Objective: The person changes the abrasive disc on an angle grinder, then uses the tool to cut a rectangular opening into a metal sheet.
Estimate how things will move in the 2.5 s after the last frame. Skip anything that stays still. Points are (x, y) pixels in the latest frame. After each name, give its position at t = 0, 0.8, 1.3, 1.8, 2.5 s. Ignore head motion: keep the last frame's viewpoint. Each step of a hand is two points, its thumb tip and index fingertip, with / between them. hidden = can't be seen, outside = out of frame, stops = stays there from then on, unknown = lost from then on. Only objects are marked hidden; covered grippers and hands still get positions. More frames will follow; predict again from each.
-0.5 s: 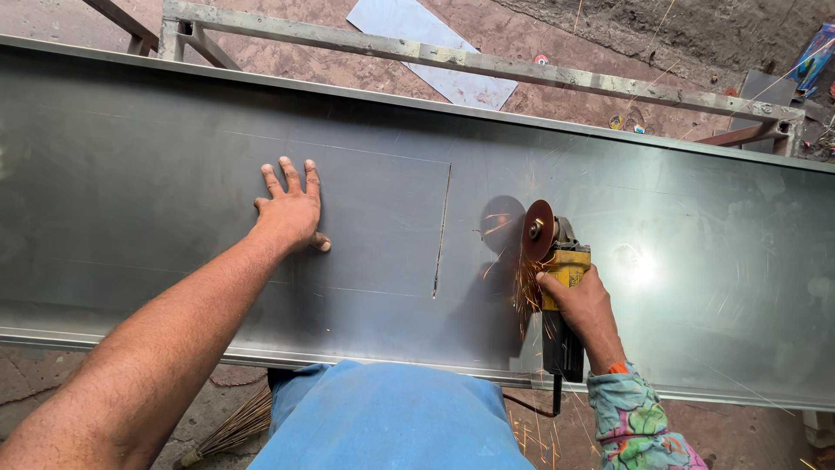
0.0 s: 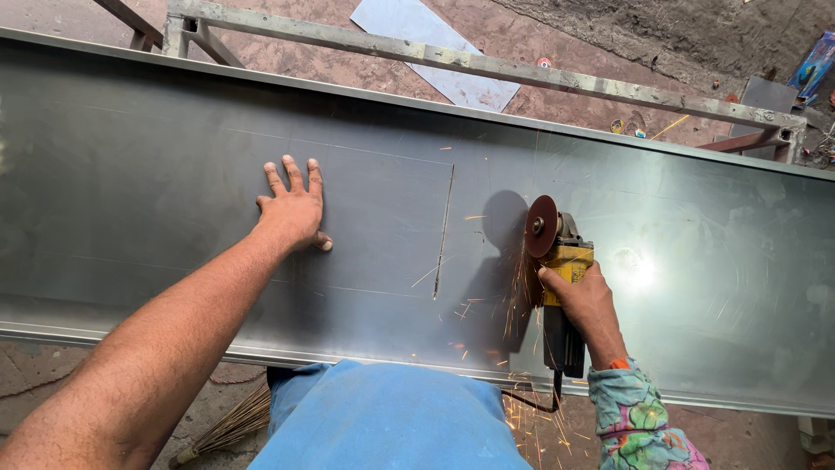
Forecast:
yellow and black angle grinder: (564, 273) (564, 267) (568, 257) (566, 254) (565, 244)
right hand: (544, 272)/(575, 269) (544, 267)/(573, 261) (547, 257)/(577, 254) (546, 253)/(573, 249) (546, 242)/(573, 238)

